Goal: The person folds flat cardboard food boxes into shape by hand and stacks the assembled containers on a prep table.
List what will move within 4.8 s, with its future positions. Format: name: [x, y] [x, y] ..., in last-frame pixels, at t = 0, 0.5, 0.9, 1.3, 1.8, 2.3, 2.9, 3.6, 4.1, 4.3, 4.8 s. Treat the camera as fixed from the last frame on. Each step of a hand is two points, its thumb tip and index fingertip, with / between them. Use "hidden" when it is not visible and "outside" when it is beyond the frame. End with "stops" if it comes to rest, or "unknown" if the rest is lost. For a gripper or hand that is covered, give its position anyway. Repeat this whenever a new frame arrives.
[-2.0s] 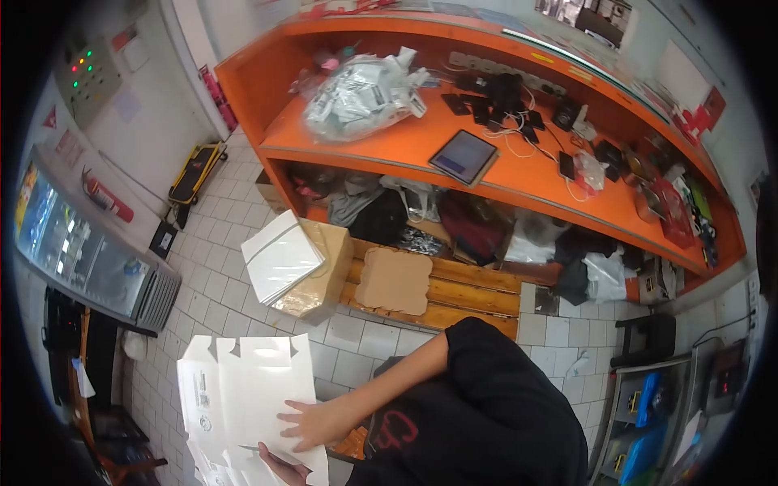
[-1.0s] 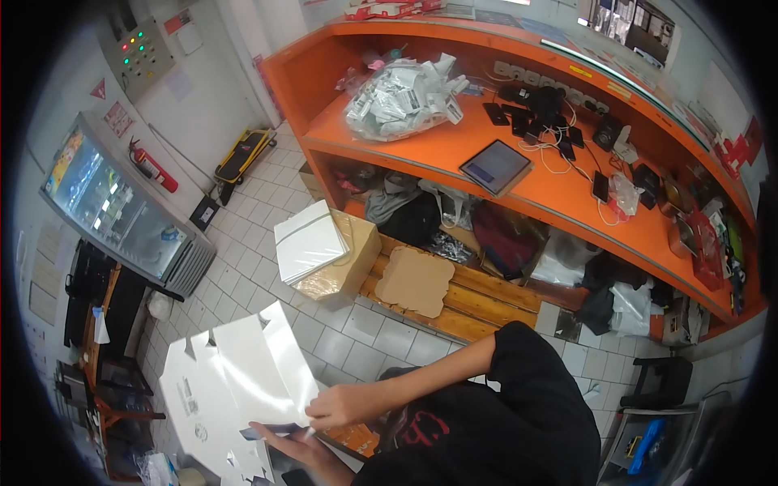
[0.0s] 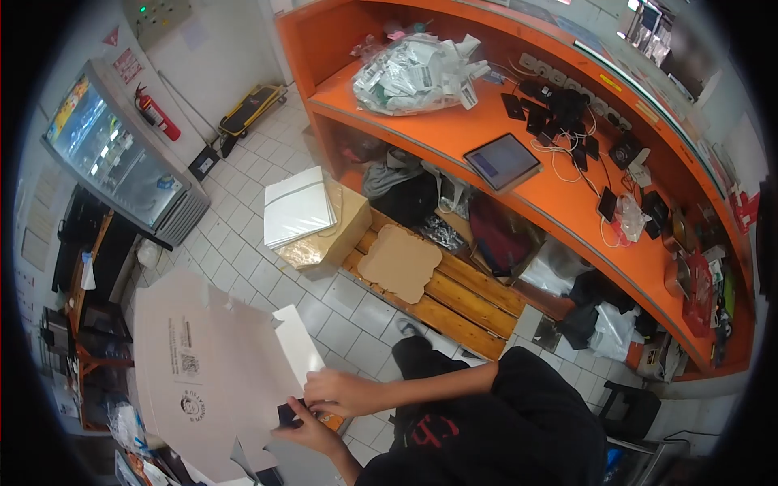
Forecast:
blue and orange cardboard food box: [225, 371] [361, 303] [368, 309] [377, 310] [394, 310] [422, 251] [443, 240] [439, 232] [413, 208] [396, 233] [350, 280]
left hand: [286, 400]/[277, 409] [352, 322]/[345, 324] [369, 319]/[354, 324] [387, 317]/[366, 323] [403, 317]/[376, 322] [426, 292]/[404, 278] [447, 283]/[411, 270] [433, 270]/[400, 241] [387, 245]/[364, 247] [353, 265]/[358, 270] [321, 334]/[310, 323]
right hand: [315, 410]/[315, 405] [498, 191]/[508, 178] [506, 187]/[512, 174] [515, 178]/[519, 167] [511, 179]/[516, 167] [429, 232]/[432, 253] [441, 236]/[434, 245] [430, 242]/[428, 244] [457, 214]/[456, 213] [471, 209]/[464, 217] [403, 289]/[385, 279]

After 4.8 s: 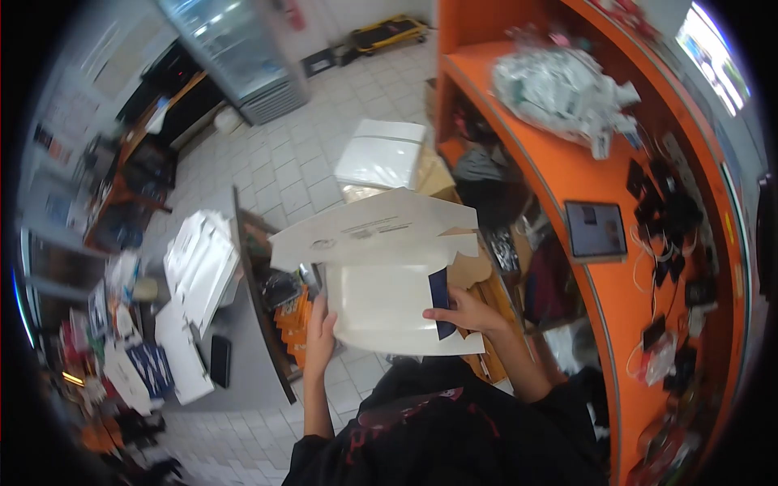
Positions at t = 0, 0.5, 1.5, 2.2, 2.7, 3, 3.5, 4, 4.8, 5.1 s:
blue and orange cardboard food box: [383, 277] [211, 395] [155, 457] outside outside outside outside [173, 430] [133, 377] [126, 379]
blue and orange cardboard food box: [204, 261] [204, 261] [204, 261] [204, 261] [204, 261] [204, 261] [204, 261] [204, 261] [204, 261] [212, 275]
left hand: [328, 311]/[326, 290] [211, 400]/[212, 389] [170, 477]/[165, 465] outside outside outside [203, 485]/outside [171, 445]/[169, 448] [146, 400]/[151, 405] [137, 405]/[147, 411]
right hand: [424, 320]/[417, 293] [263, 442]/[218, 393] [189, 445]/[174, 460] [202, 471]/[187, 482] [196, 477]/[168, 472] [194, 467]/[169, 470] [206, 468]/[179, 470] [156, 398]/[161, 394] [188, 305]/[180, 295] [216, 309]/[199, 303]

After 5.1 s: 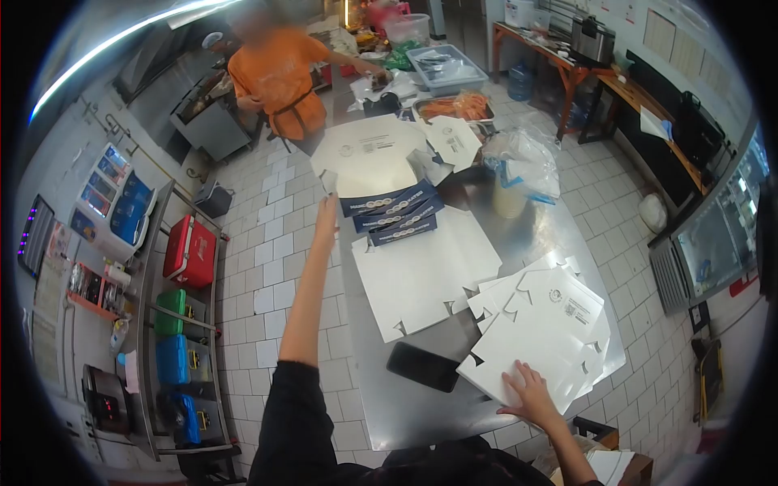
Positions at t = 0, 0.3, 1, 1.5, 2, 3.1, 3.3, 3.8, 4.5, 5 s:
blue and orange cardboard food box: [532, 340] [534, 342] [352, 466] outside outside outside outside outside outside outside
left hand: [333, 194]/[328, 198] [379, 345]/[383, 335] outside outside outside outside outside outside outside outside
right hand: [499, 412]/[508, 373] [521, 390]/[521, 383] outside outside outside outside outside outside outside outside

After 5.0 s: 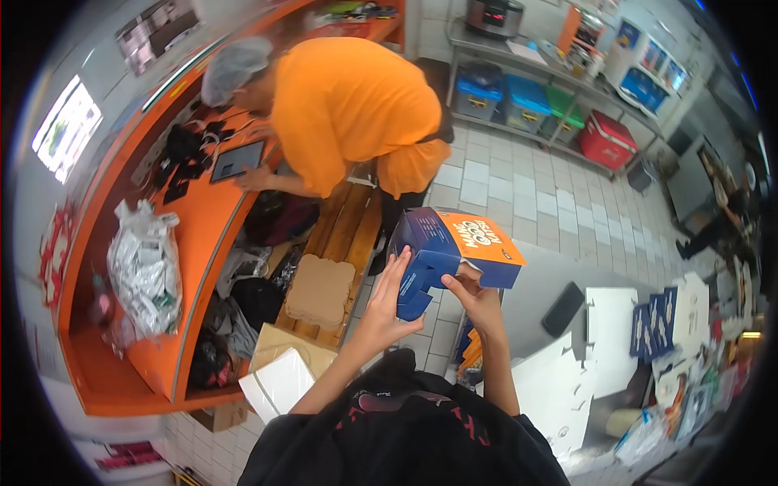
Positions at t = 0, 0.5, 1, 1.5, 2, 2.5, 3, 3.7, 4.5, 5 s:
blue and orange cardboard food box: [452, 255] [551, 286] [543, 262] [535, 307] [555, 313] [632, 348] [656, 304] [639, 315] [642, 349] [664, 318]
left hand: [424, 316]/[409, 254] [498, 315]/[512, 248] [479, 249]/[488, 245] [479, 278]/[491, 273] [551, 334]/[549, 330] [629, 315]/[625, 328] [647, 306]/[647, 314] [619, 320]/[618, 326] [614, 339]/[606, 332] [652, 334]/[655, 328]
right hand: [446, 274]/[454, 283] [518, 299]/[523, 283] [594, 370]/[589, 365] [518, 354]/[531, 338] [558, 356]/[563, 355] [574, 374]/[625, 368] [606, 356]/[637, 340] [599, 355]/[627, 347] [599, 393]/[634, 394] [641, 351]/[654, 362]

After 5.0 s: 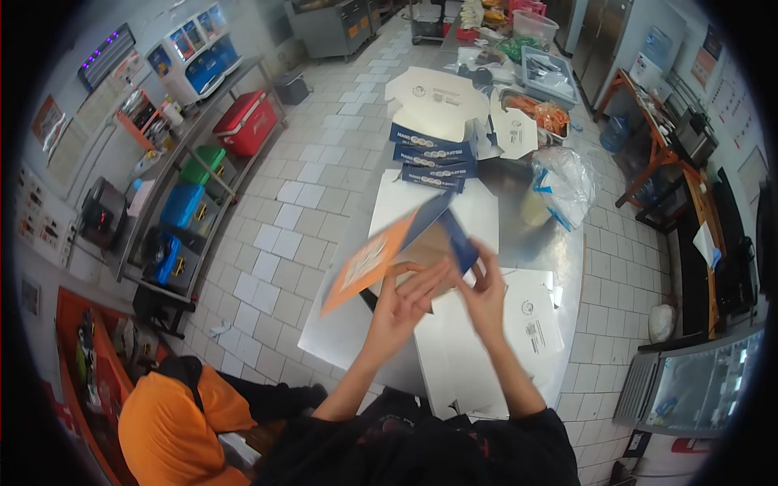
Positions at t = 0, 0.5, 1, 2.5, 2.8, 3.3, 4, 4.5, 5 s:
blue and orange cardboard food box: [434, 112] [434, 112] [434, 112] [433, 151] [438, 143] stops
blue and orange cardboard food box: [407, 253] [436, 97] [444, 109] [441, 112] [446, 108] [440, 104] stops
black smartphone: [375, 289] [375, 289] [375, 289] [375, 289] [375, 289] [384, 298] outside outside outside
left hand: [423, 292]/[417, 271] [422, 314]/[416, 290] [431, 306]/[426, 301] [406, 159]/[403, 155] [408, 177]/[406, 162] [365, 307]/[394, 284] outside outside outside
right hand: [447, 275]/[473, 238] [483, 129]/[489, 135] [428, 364]/[444, 343] [474, 168]/[477, 163] [490, 165]/[490, 161] [489, 219]/[497, 203] [374, 379]/[365, 366] [316, 439]/[318, 431] [372, 417]/[372, 409]

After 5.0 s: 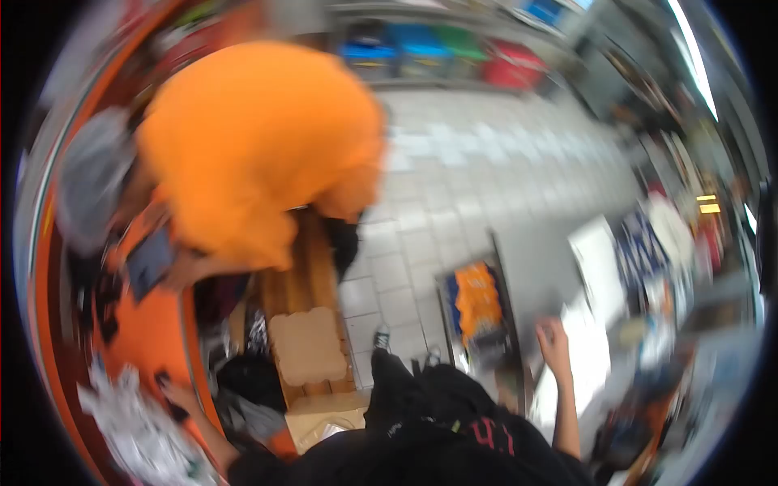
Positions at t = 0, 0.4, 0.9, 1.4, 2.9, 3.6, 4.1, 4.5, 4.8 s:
blue and orange cardboard food box: [577, 358] [580, 349] [583, 327] [577, 325] [588, 285] [587, 288] [595, 256] [611, 293] [636, 300]
left hand: [178, 378]/[161, 375] [466, 350]/[468, 346] [583, 289]/[574, 308] [575, 330]/[561, 319] [585, 290]/[574, 296] [586, 288]/[578, 290] [603, 280]/[593, 274] [602, 315]/[601, 292] [614, 320]/[635, 289]
right hand: [540, 328]/[541, 323] [551, 362]/[561, 355] [567, 375]/[575, 354] [553, 360]/[564, 338] [567, 319]/[574, 303] [560, 328]/[569, 311] [598, 317]/[597, 320] [600, 316]/[600, 316] [661, 325]/[643, 318]

